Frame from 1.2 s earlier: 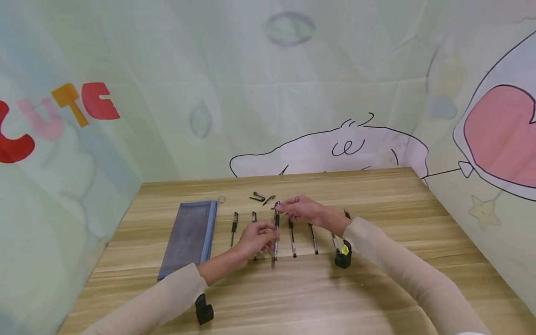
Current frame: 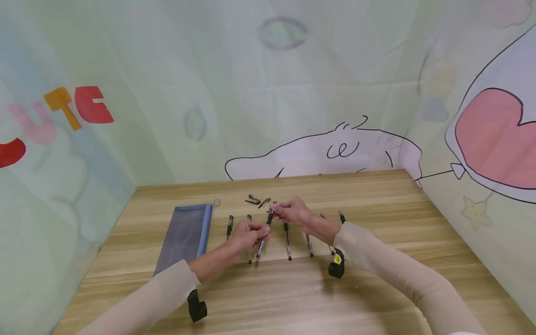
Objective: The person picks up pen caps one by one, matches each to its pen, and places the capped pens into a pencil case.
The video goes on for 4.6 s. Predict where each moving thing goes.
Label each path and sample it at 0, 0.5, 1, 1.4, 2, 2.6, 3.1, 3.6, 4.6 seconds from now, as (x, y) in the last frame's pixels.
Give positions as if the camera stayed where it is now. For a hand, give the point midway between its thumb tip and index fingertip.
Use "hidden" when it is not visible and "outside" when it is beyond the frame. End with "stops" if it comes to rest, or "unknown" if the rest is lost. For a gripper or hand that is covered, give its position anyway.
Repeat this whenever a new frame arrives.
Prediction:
clear pen cap with black clip: (273, 207) (268, 202) (267, 211) (266, 212) (265, 214) (267, 219) (271, 219) stops
left hand: (260, 229) (260, 224) (259, 230) (261, 231) (261, 235) (260, 234) (261, 233) (277, 236) (281, 235)
right hand: (261, 208) (260, 204) (265, 207) (271, 207) (276, 207) (283, 208) (293, 211) (295, 212) (300, 210)

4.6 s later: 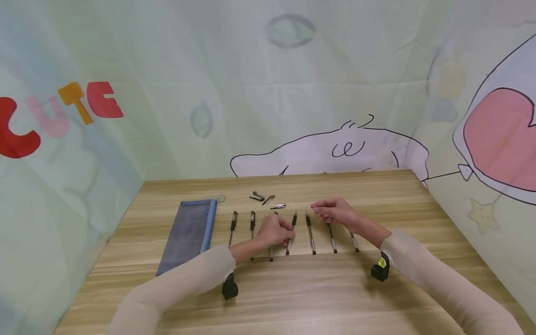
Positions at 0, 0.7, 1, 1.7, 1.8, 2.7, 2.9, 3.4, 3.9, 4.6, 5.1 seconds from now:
black gel pen: (291, 234) (279, 234) (275, 239) (275, 239) (275, 239) (273, 237) (273, 237) (276, 237) (279, 237) stops
clear pen cap with black clip: (268, 199) (268, 199) (268, 199) (268, 199) (268, 199) (277, 193) (282, 195) (286, 206) (290, 208) stops
left hand: (284, 232) (271, 230) (267, 234) (268, 237) (268, 236) (265, 234) (266, 233) (269, 234) (271, 234) stops
right hand: (303, 208) (288, 196) (273, 190) (263, 197) (263, 197) (272, 194) (277, 194) (280, 201) (281, 205) stops

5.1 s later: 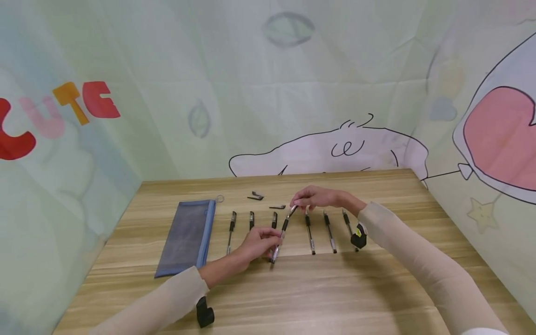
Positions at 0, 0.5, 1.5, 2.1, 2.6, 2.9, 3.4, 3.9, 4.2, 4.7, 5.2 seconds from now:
black gel pen: (280, 239) (281, 240) (285, 237) (286, 230) (291, 223) (287, 223) (287, 226) (292, 230) stops
clear pen cap with black clip: (292, 210) (294, 211) (287, 210) (285, 203) (286, 198) (283, 197) (286, 201) (292, 213) (292, 215) (287, 214) (287, 213)
left hand: (273, 237) (273, 238) (278, 235) (280, 230) (284, 223) (280, 223) (279, 228) (283, 230) (284, 234) (284, 233) (293, 227)
right hand: (284, 205) (284, 204) (275, 207) (272, 203) (273, 199) (272, 200) (279, 202) (292, 205) (296, 207) (300, 208) (308, 207)

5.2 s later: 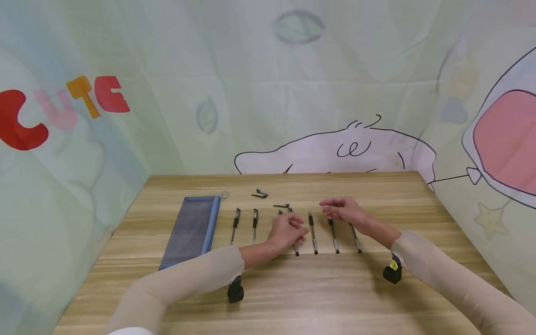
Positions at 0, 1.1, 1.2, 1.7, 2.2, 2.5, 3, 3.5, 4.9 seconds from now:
black gel pen: (313, 233) (315, 233) (315, 233) (303, 235) (277, 237) (270, 241) (264, 244) (262, 245) (278, 240)
clear pen cap with black clip: (260, 192) (260, 192) (260, 192) (260, 192) (260, 192) (260, 192) (261, 191) (266, 190) (296, 198)
left hand: (296, 226) (307, 229) (308, 230) (295, 233) (269, 235) (262, 239) (255, 240) (254, 241) (272, 239)
right hand: (312, 206) (318, 201) (320, 200) (314, 200) (294, 189) (269, 187) (251, 187) (254, 190) (285, 196)

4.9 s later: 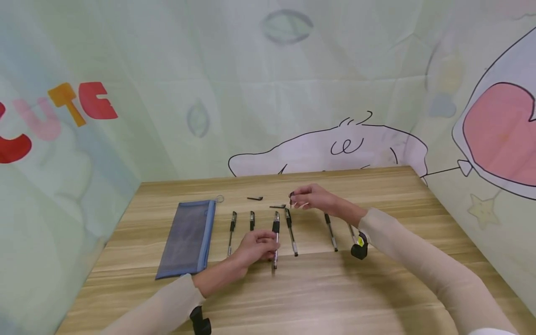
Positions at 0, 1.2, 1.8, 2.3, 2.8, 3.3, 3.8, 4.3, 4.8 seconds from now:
black gel pen: (276, 242) (286, 241) (288, 241) (285, 240) (287, 233) (289, 235) (293, 233) (309, 220) (312, 226)
clear pen cap with black clip: (291, 198) (289, 206) (289, 210) (284, 211) (286, 207) (290, 209) (291, 210) (306, 199) (307, 207)
left hand: (269, 241) (279, 238) (282, 238) (280, 237) (282, 230) (282, 232) (286, 232) (300, 219) (303, 222)
right hand: (281, 197) (280, 206) (276, 210) (272, 211) (274, 207) (278, 210) (294, 205) (318, 204) (324, 203)

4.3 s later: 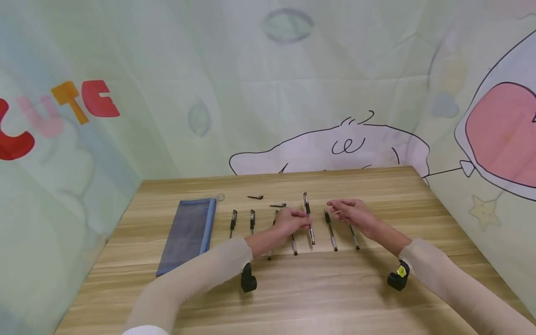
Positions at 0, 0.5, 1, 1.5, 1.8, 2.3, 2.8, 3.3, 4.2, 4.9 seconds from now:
black gel pen: (331, 230) (331, 230) (331, 230) (331, 230) (331, 230) (332, 230) (331, 229) (330, 232) (281, 235) (270, 241)
clear pen cap with black clip: (306, 198) (307, 207) stops
left hand: (300, 219) (303, 222) (301, 224) (307, 222) (316, 223) (324, 225) (321, 225) (321, 224) (273, 227) (262, 233)
right hand: (318, 203) (324, 203) (323, 204) (333, 206) (342, 207) (346, 207) (349, 207) (348, 207) (334, 203) (300, 193)

